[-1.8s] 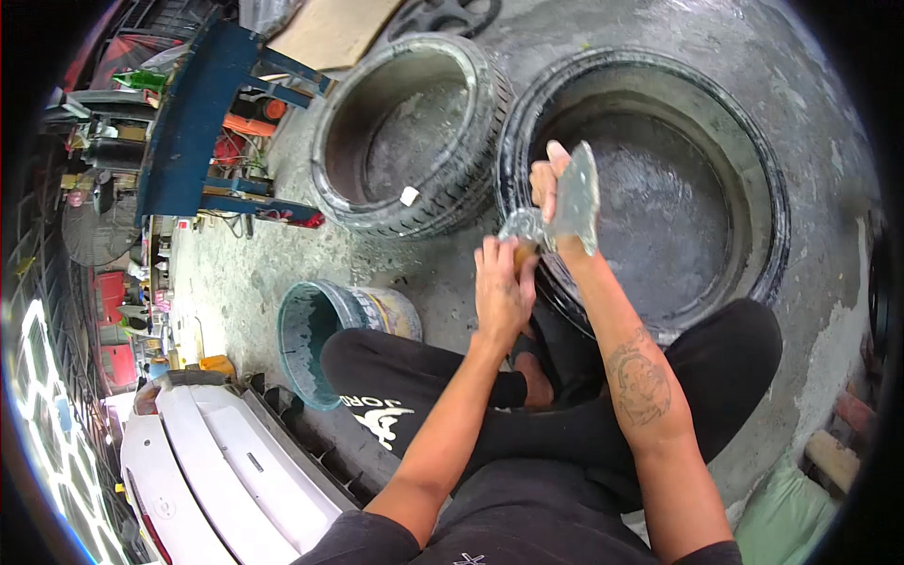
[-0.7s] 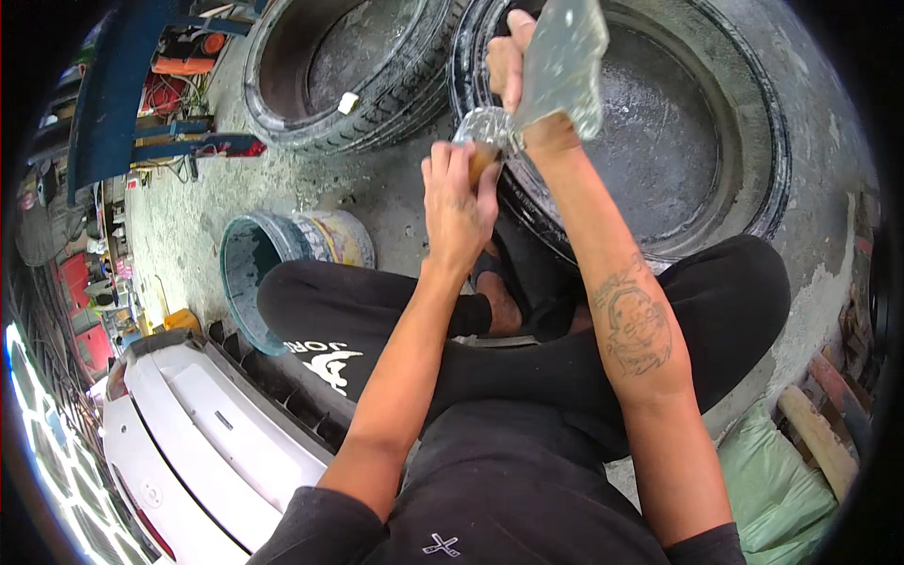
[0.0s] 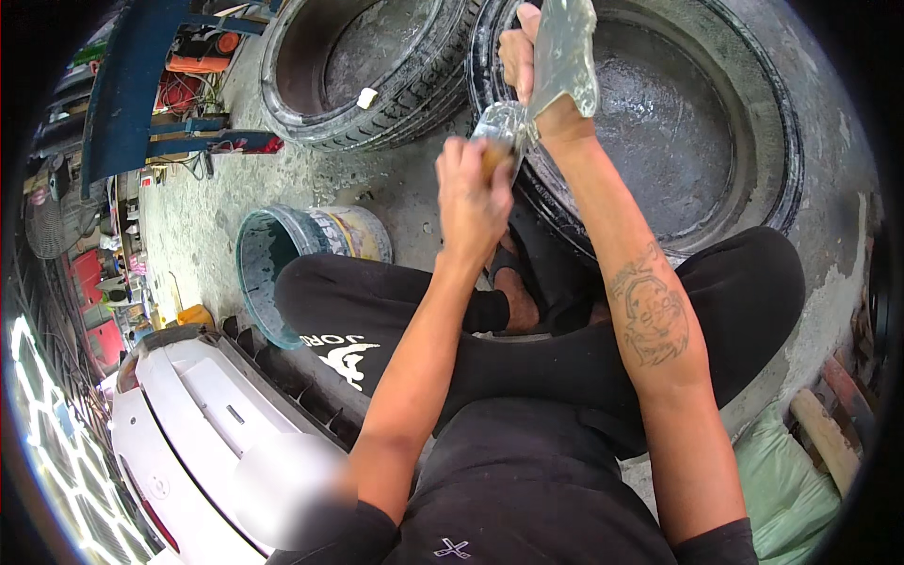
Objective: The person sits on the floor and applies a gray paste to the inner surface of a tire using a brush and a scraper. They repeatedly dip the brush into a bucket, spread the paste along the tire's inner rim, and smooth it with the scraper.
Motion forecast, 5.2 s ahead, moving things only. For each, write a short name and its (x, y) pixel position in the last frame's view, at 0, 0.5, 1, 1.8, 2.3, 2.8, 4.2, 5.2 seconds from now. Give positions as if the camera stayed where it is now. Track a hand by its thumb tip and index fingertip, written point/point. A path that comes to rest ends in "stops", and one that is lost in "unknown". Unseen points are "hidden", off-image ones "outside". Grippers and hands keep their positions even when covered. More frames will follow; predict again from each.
gray metal bracket plate: (557, 68) (550, 86) (562, 69) (576, 72) (540, 61) (522, 69) (523, 161) (527, 149)
wooden sanding block: (493, 161) (498, 165) (429, 102) (346, 128) (297, 149) (474, 173) (442, 170) (451, 173)
left hand: (502, 161)/(486, 141) (513, 154)/(501, 133) (422, 111)/(399, 108) (345, 242)/(338, 243) (312, 157)/(302, 139) (520, 157)/(518, 125) (500, 143)/(499, 113) (509, 152)/(506, 122)
right hand: (499, 39)/(499, 13) (505, 46)/(506, 11) (522, 19)/(503, 39) (520, 28)/(529, 85) (471, 6)/(504, 56) (456, 31)/(451, 17) (420, 12)/(423, 38) (434, 52)/(413, 32)

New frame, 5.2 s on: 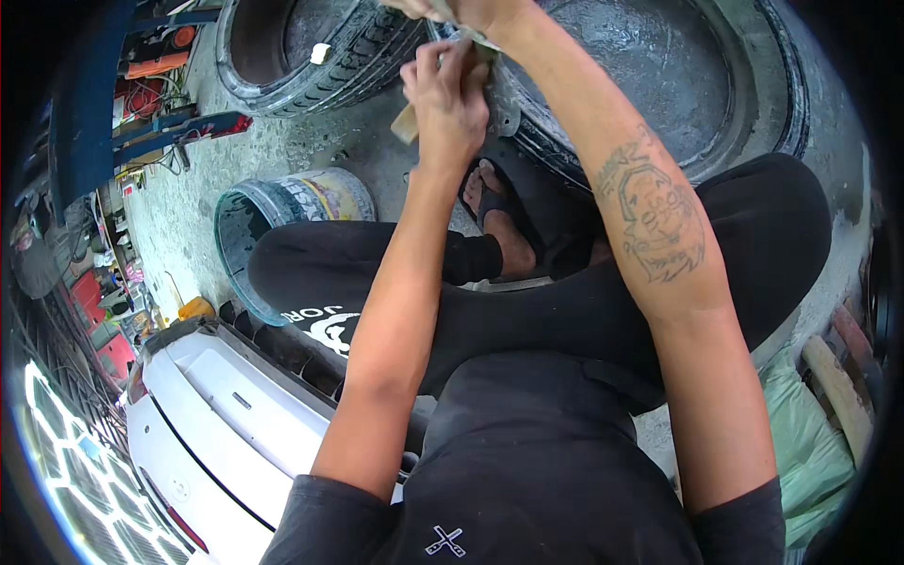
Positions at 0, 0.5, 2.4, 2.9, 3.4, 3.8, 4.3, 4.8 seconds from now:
gray metal bracket plate: (494, 73) (480, 30) (518, 9) outside outside outside outside outside
wooden sanding block: (417, 116) (432, 134) (472, 78) (475, 71) (477, 68) (469, 85) (480, 83) (439, 45)
left hand: (479, 85)/(472, 53) (490, 83)/(487, 52) (498, 91)/(483, 61) (495, 84)/(479, 47) (491, 86)/(478, 50) (475, 100)/(464, 69) (493, 102)/(487, 69) (451, 58)/(440, 29)

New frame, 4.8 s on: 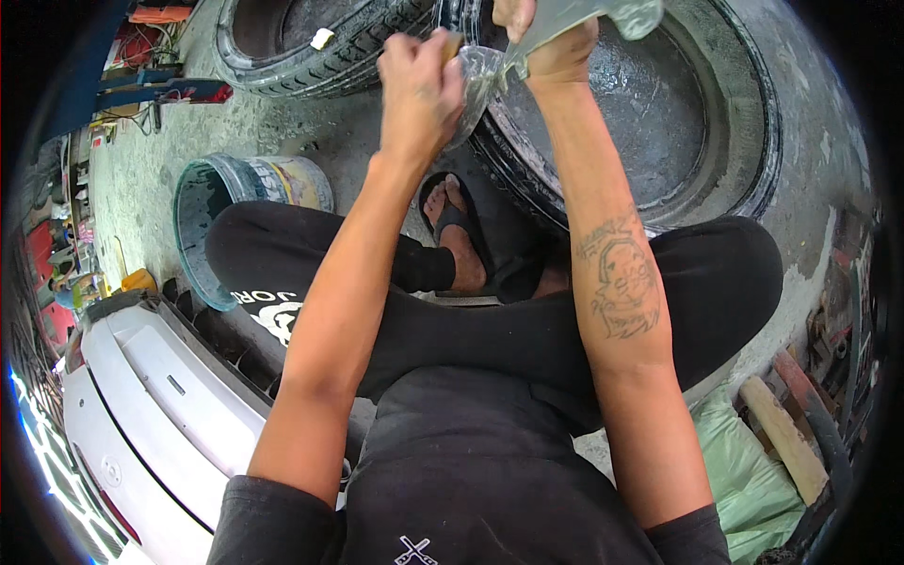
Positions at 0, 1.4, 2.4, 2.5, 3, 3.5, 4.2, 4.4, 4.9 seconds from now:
gray metal bracket plate: (554, 24) (500, 41) (500, 51) (514, 33) (583, 12) (551, 15) (533, 59) (519, 66) (550, 105)
wooden sanding block: (446, 51) (463, 99) (457, 115) (462, 126) (192, 199) (220, 166) (332, 72) (433, 78) (420, 62)
black sandpaper piece: hidden hidden hidden hidden (182, 164) (211, 122) (341, 3) outside (424, 15)
left hand: (454, 67)/(452, 35) (481, 113)/(481, 83) (470, 132)/(477, 98) (480, 139)/(484, 107) (177, 164)/(182, 153) (279, 181)/(283, 169) (319, 22)/outside (424, 1)/outside outside
right hand: outside outside outside outside outside/(529, 23) outside/(493, 32) outside outside (477, 46)/(489, 25)

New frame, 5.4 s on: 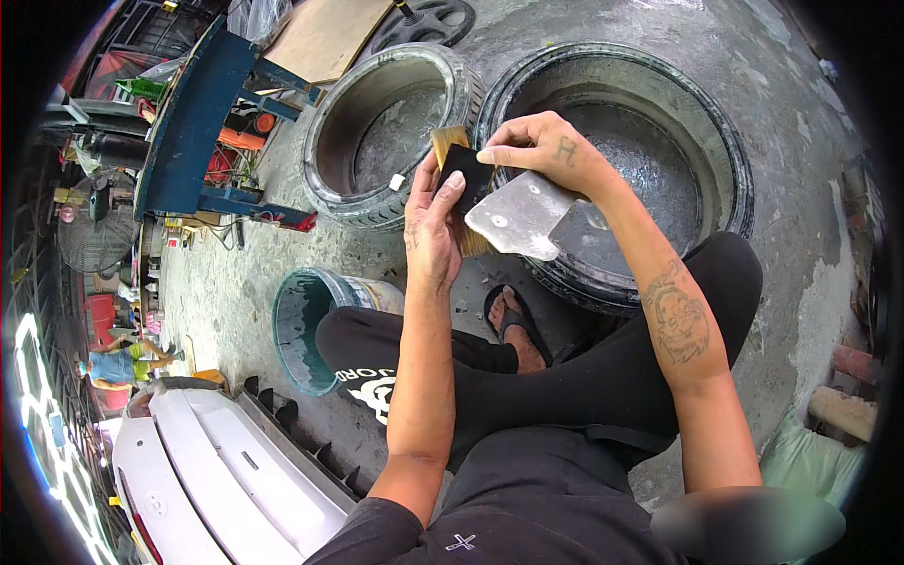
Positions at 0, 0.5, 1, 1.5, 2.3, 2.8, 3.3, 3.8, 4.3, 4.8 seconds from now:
gray metal bracket plate: (528, 213) (540, 217) (524, 215) (521, 212) (544, 181) (513, 121) (498, 122) (496, 121) (516, 120) (505, 125)
wooden sanding block: (460, 195) (464, 205) (465, 202) (464, 203) (447, 220) (495, 208) (494, 217) (455, 224) stops
black sandpaper piece: (466, 175) (464, 179) (468, 173) (468, 166) (450, 184) hidden hidden hidden hidden hidden
left hand: (458, 176)/(447, 146) (443, 175)/(469, 165) (443, 172)/(467, 165) (435, 167)/(464, 159) (445, 187)/(446, 167) (499, 221)/(488, 194) (502, 227)/(495, 202) (498, 209)/(503, 184) (493, 198)/(495, 174) (498, 204)/(502, 181)
right hand: (487, 161)/(493, 160) (493, 164)/(495, 155) (488, 162)/(491, 159) (491, 150)/(482, 134) (495, 116)/(486, 123) (475, 81)/(473, 106) (473, 97)/(451, 130) (461, 118)/(441, 93) (490, 94)/(458, 89) (466, 103)/(440, 99)

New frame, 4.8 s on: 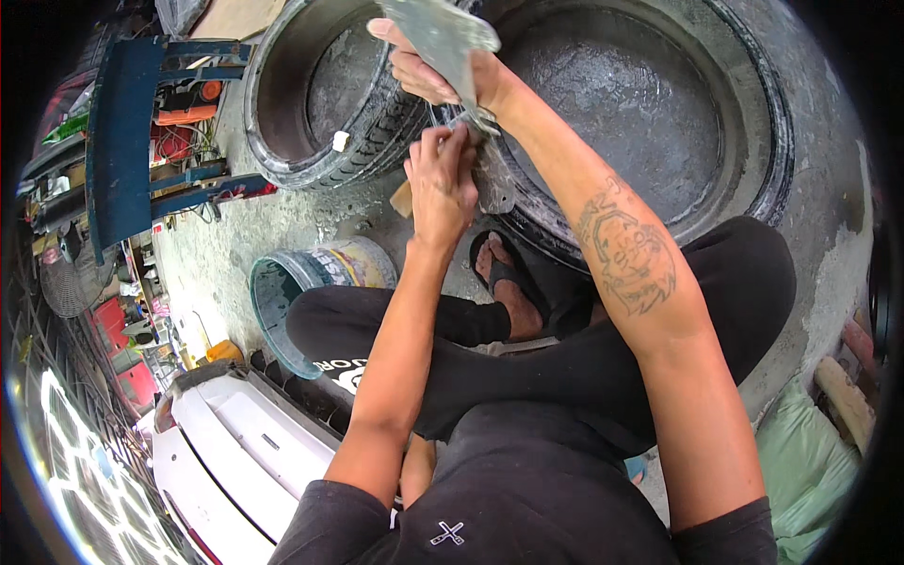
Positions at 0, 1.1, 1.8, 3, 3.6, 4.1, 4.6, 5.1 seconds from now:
gray metal bracket plate: (455, 62) (462, 70) (428, 103) (431, 103) (437, 100) (445, 98) (454, 93) (433, 108)
wooden sanding block: (412, 189) (427, 192) (416, 212) (435, 226) (427, 219) (448, 227) (449, 224) (424, 230)
left hand: (467, 156)/(468, 126) (480, 156)/(478, 129) (467, 176)/(465, 151) (474, 196)/(468, 169) (475, 185)/(471, 158) (486, 187)/(479, 162) (488, 184)/(481, 160) (467, 181)/(464, 153)
right hand: (389, 43)/(350, 47) (443, 28)/(361, 36) (342, 55)/(352, 101) (356, 61)/(346, 93) (370, 64)/(347, 76) (373, 90)/(342, 79) (389, 58)/(376, 75) (360, 73)/(333, 80)

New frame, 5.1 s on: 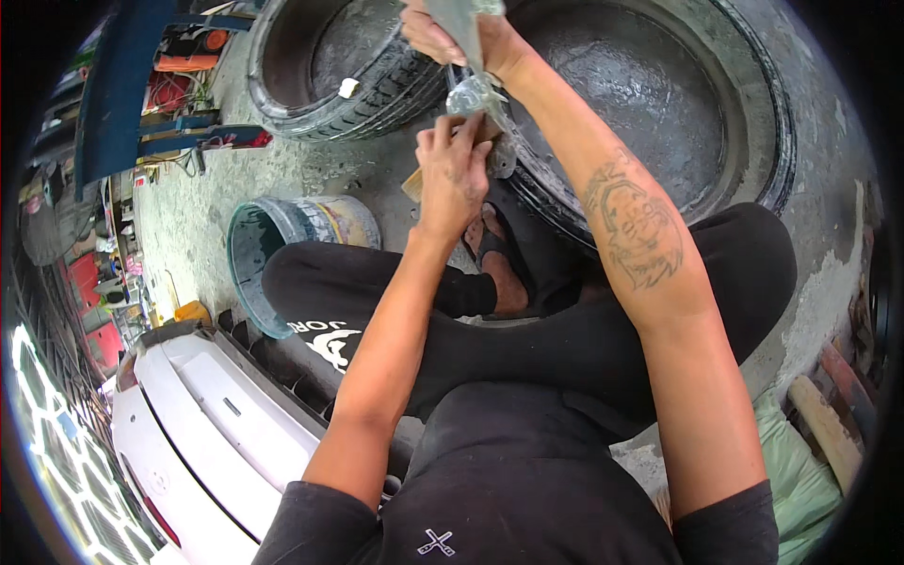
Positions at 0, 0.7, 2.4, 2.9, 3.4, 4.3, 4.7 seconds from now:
gray metal bracket plate: (468, 45) (494, 56) (478, 46) (478, 40) (480, 32) (458, 35) (462, 38)
wooden sanding block: (428, 175) (434, 154) (423, 149) (433, 165) (450, 171) (427, 158) (453, 176)
left hand: (481, 132)/(484, 102) (492, 124)/(499, 95) (478, 109)/(476, 81) (488, 127)/(490, 102) (497, 148)/(503, 114) (478, 128)/(481, 98) (494, 133)/(491, 107)
right hand: outside/(367, 1) outside outside (399, 10)/outside outside/(393, 0) outside/(368, 5) outside/(380, 27)

